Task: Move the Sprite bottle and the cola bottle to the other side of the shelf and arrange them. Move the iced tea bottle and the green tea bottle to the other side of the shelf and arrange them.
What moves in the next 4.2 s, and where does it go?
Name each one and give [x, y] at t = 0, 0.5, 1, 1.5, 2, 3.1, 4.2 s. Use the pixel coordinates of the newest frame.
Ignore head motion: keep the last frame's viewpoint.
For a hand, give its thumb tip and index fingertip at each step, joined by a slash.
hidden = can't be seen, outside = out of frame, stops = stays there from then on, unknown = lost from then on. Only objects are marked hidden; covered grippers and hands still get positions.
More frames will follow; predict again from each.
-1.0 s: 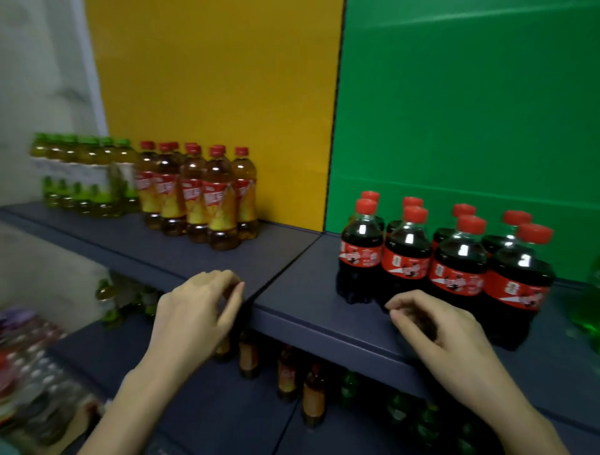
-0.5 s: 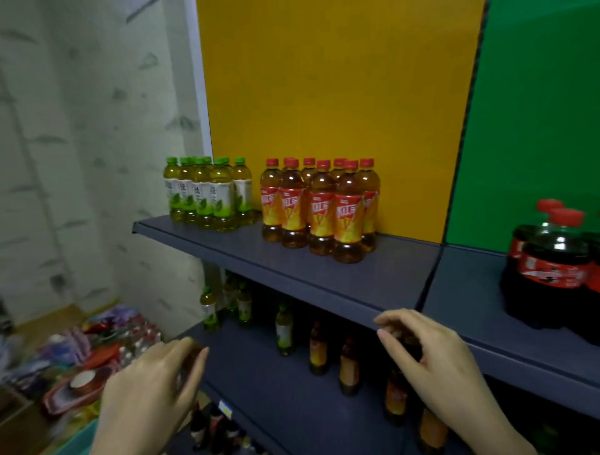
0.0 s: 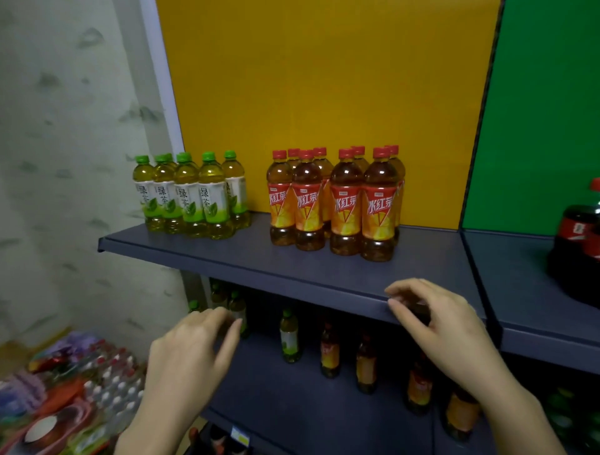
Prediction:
red-capped iced tea bottle: [346, 204] [346, 204] [346, 204] [346, 203] [348, 204] [314, 192] hidden
red-capped iced tea bottle: [379, 205] [379, 205] [379, 204] [380, 205] [379, 206] [337, 190] hidden
left hand: [240, 320]/[230, 335] [275, 238]/[267, 230] [302, 221]/[273, 189] [303, 221]/[275, 190] [267, 177]/[292, 181] [182, 235]/[184, 242] [68, 249]/[72, 244]
right hand: [388, 303]/[383, 296] [373, 241]/[378, 228] [353, 226]/[390, 199] [358, 222]/[389, 198] [402, 181]/[391, 187] [306, 222]/[312, 221] [181, 235]/[181, 226]

